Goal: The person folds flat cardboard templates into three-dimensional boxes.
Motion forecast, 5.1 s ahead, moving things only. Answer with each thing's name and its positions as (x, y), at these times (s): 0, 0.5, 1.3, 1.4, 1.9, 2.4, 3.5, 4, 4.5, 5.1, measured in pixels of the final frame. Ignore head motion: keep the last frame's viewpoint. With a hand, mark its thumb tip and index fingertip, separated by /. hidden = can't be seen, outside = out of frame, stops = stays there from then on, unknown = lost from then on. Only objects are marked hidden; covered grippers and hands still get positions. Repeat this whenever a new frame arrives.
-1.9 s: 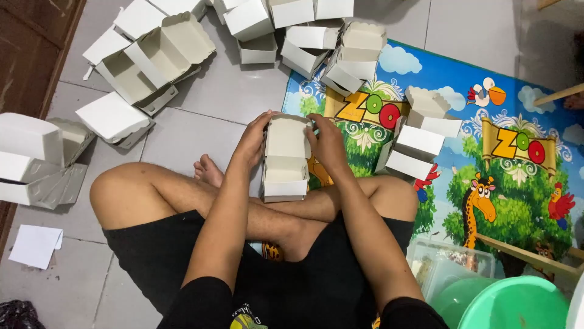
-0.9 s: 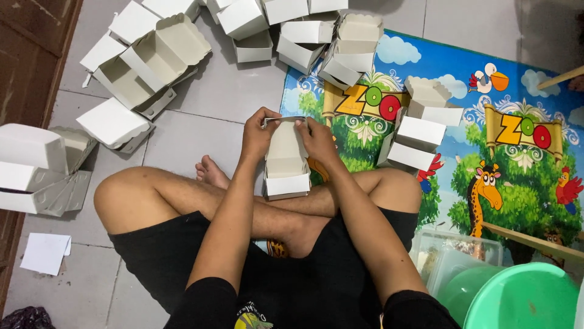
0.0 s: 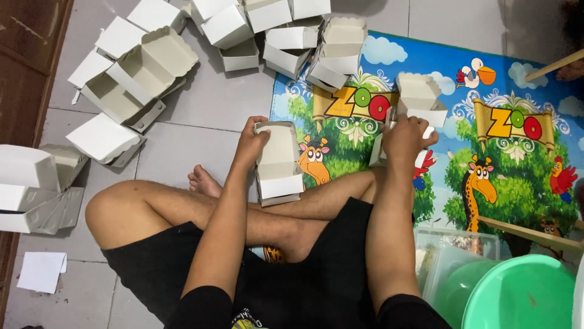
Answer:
stack of nested white cardboard boxes: (278, 163) (276, 163) (273, 169) (271, 180) (261, 177) (260, 168) (266, 172) stops
white cardboard clamshell box: (415, 131) (397, 110) (294, 124) (290, 142) (274, 146) (282, 153) (287, 164) stops
white cardboard clamshell box: (421, 101) (389, 88) (375, 92) stops
left hand: (268, 132)/(268, 121) (263, 129)/(262, 120) (259, 122)/(264, 117) (258, 122)/(263, 117) (246, 118)/(252, 115) (254, 116)/(263, 111) (260, 117)/(267, 115) (264, 116)/(269, 114) (279, 130)/(275, 116) (251, 115)/(281, 113)
right hand: (385, 127)/(396, 120) (423, 102)/(421, 113) (279, 140)/(297, 134) (261, 162)/(277, 157) (255, 175)/(268, 174) (304, 124)/(310, 119) (300, 134)/(306, 136) (304, 135)/(306, 135) (290, 128)/(301, 108) (271, 131)/(283, 136)

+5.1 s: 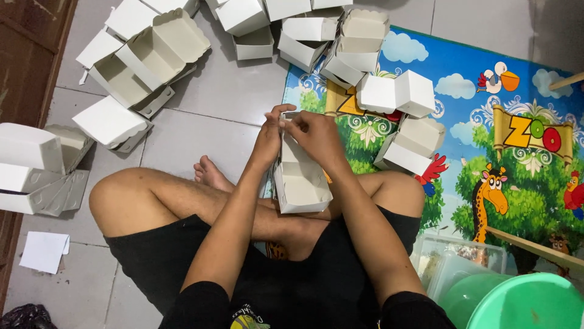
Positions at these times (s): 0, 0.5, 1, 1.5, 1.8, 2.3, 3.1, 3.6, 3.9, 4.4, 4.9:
stack of nested white cardboard boxes: (277, 172) (278, 172) (277, 171) (295, 155) (297, 158) (292, 169) (302, 169) (305, 159) (297, 163) (288, 164) (282, 151)
white cardboard clamshell box: (301, 164) (303, 168) (301, 166) (297, 157) (299, 159) (293, 168) (303, 168) (306, 158) (297, 162) (289, 163) (283, 151)
left hand: (264, 109)/(294, 108) (279, 112)/(293, 110) (274, 109)/(293, 104) (283, 120)/(287, 110) (287, 125)/(292, 115) (299, 130)/(299, 115) (304, 126)/(302, 122) (300, 108)/(296, 99) (286, 112)/(289, 103) (286, 116)/(282, 109) (264, 116)/(267, 115)
right hand: (284, 127)/(296, 132) (287, 129)/(294, 131) (280, 129)/(284, 131) (309, 130)/(315, 107) (312, 124)/(318, 117) (306, 129)/(299, 112) (306, 116)/(320, 127) (309, 116)/(314, 119) (307, 121)/(311, 126) (303, 116)/(305, 122) (303, 121)/(301, 122)

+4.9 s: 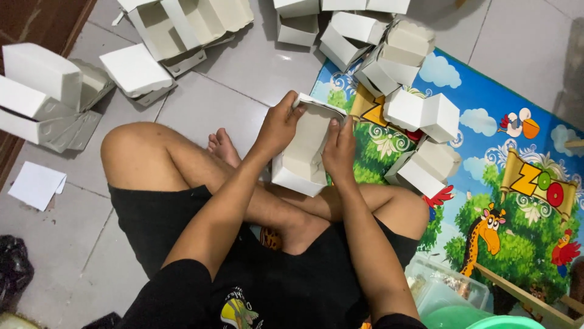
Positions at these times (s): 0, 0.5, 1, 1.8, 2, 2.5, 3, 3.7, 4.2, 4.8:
stack of nested white cardboard boxes: (307, 146) (304, 145) (306, 153) (308, 151) (306, 154) (307, 158) (279, 174) (284, 181) (285, 183) (288, 171)
white cardboard clamshell box: (422, 114) (422, 114) (422, 114) (422, 114) (428, 125) (436, 115) stops
white cardboard clamshell box: (427, 168) (427, 168) (427, 168) (424, 173) (446, 166) (360, 123) (305, 164) (313, 167) (322, 165) (320, 170)
left hand: (300, 108)/(302, 108) (307, 121)/(308, 119) (309, 118)/(314, 114) (309, 114)/(316, 97) (308, 114)/(318, 107) (307, 115)/(314, 110) (308, 119)/(315, 114) (311, 120)/(319, 116) (313, 124)/(320, 120) (310, 112)/(318, 110)
right hand: (335, 123)/(331, 123) (338, 124)/(333, 106) (340, 125)/(337, 107) (419, 176)/(425, 169) (468, 167)/(475, 161) (353, 169)/(349, 150) (293, 202)/(297, 193) (320, 140)/(312, 135) (341, 130)/(337, 123) (329, 132)/(331, 129)

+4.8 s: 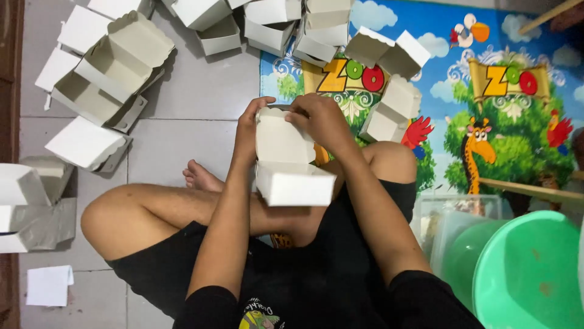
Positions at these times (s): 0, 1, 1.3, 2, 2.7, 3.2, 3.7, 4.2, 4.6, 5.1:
stack of nested white cardboard boxes: (265, 169) (278, 181) (278, 181) (283, 173) (284, 172) (282, 172) (279, 134) (282, 122) (283, 129) (304, 109)
white cardboard clamshell box: (288, 160) (299, 147) (298, 146) (292, 137) (293, 136) (293, 139) (284, 129) (290, 129) (289, 134) (307, 106)
left hand: (266, 105)/(274, 100) (264, 102)/(277, 106) (266, 126)/(273, 106) (265, 120)/(269, 99) (276, 120)/(280, 101) (271, 115)/(281, 104) (250, 97)/(254, 86) (260, 103)/(266, 94) (272, 111)/(271, 99) (271, 110)/(255, 90)
right hand: (291, 118)/(291, 115) (296, 112)/(304, 117) (293, 119)/(306, 109) (297, 121)/(310, 135) (302, 111)/(313, 127) (300, 111)/(302, 104) (283, 148)/(300, 89) (287, 115)/(304, 100) (288, 119)/(294, 104) (291, 102)/(292, 94)

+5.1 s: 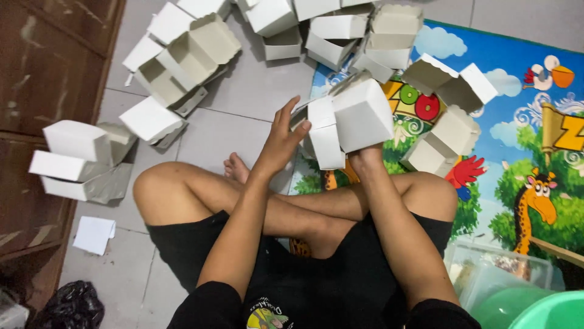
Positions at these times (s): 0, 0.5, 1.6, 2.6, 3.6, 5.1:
stack of nested white cardboard boxes: (345, 121) (245, 109) (98, 74) (83, 97) stops
white cardboard clamshell box: (450, 83) (450, 83) (450, 83) (450, 83) (503, 70) (307, 162)
white cardboard clamshell box: (347, 119) (247, 105) hidden hidden hidden hidden
white cardboard clamshell box: (442, 143) (442, 143) (449, 152) (302, 152) (310, 148) (305, 164)
left hand: (311, 119)/(299, 99) (198, 120)/(180, 114) (66, 91)/(81, 95) (292, 138)/(289, 132) (299, 125)/(300, 129) (302, 124)/(294, 107)
right hand: (332, 113)/(335, 104) (284, 116)/(282, 108) (448, 148)/(481, 149) (345, 134)/(349, 130) (501, 108)/(509, 105) (331, 125)/(332, 137)

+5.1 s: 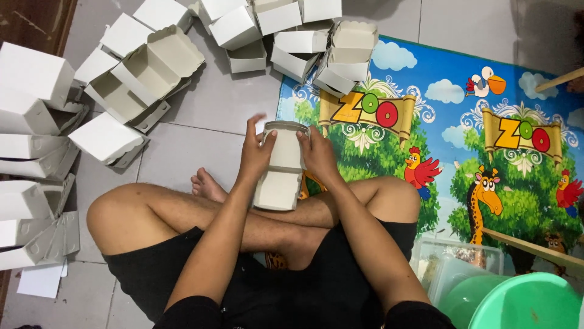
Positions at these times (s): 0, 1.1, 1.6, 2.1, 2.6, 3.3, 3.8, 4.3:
white cardboard clamshell box: (279, 170) (286, 173) (286, 169) (269, 177) (269, 185) (282, 201) stops
white cardboard clamshell box: (351, 50) (358, 51) (399, 32) (291, 161) (292, 169) (292, 163) (296, 165) (305, 164)
left hand: (274, 130)/(266, 115) (276, 136)/(281, 128) (271, 130)/(277, 123) (257, 123)/(269, 124) (261, 118)/(274, 120) (285, 136)/(278, 122) (283, 142)/(285, 124) (285, 148)/(291, 117)
right hand: (302, 131)/(303, 143) (358, 83)/(360, 53) (388, 73)/(387, 70) (311, 206)/(303, 205) (314, 206)/(308, 206) (315, 158)/(310, 153) (289, 129)/(282, 130) (302, 126)/(293, 128)

